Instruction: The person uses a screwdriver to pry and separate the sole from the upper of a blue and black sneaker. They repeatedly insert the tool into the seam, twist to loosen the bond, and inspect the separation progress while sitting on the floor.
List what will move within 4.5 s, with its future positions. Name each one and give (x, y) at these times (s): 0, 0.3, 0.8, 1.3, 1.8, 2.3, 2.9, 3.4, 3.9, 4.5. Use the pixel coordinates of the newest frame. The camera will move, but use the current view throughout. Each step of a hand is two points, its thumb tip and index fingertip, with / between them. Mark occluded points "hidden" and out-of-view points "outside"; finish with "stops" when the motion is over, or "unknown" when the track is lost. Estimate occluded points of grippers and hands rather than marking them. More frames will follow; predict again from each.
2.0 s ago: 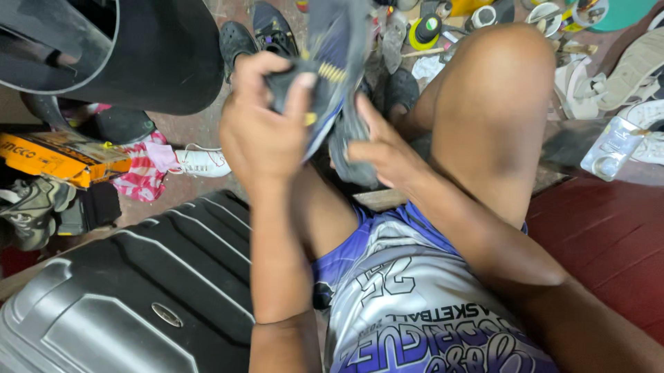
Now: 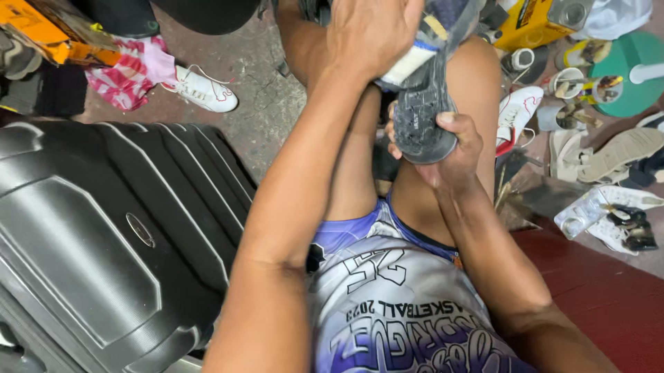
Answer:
blue and black sneaker with yellow logo: hidden (422, 15) (390, 39) (354, 75) (348, 90) (346, 89) (350, 83) (343, 55) (328, 72) (332, 84)
detached dark rubber sole: (423, 107) (411, 105) (397, 137) (400, 101) (402, 62) stops
yellow and black screwdriver: hidden hidden hidden hidden hidden hidden hidden (377, 131) (364, 147) (364, 156)
right hand: (443, 118)/(399, 101) (429, 118)/(390, 99) (402, 96)/(400, 66) (389, 99)/(400, 49) (382, 85)/(385, 62) (383, 81)/(391, 74) (388, 101)/(391, 75) (375, 75)/(382, 54) (367, 136)/(360, 148) (360, 148)/(356, 163)

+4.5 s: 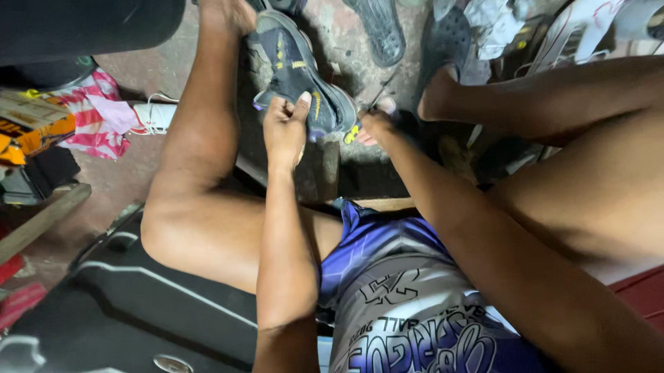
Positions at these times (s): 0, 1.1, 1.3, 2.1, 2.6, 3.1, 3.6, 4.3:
blue and black sneaker with yellow logo: (296, 73) (342, 78) (343, 83) (328, 90) (328, 89) (328, 96) stops
left hand: (307, 95)/(296, 113) (345, 97)/(327, 103) (349, 101)/(321, 105) (323, 79)/(306, 82) (329, 77)/(306, 72) (333, 88)/(328, 80) stops
right hand: (360, 109)/(359, 126) (375, 141)/(379, 126) (374, 137)/(376, 125) (374, 133)/(371, 109) (376, 118)/(369, 101) (373, 124)/(369, 113) (374, 123)/(370, 106) (377, 120)/(371, 105)

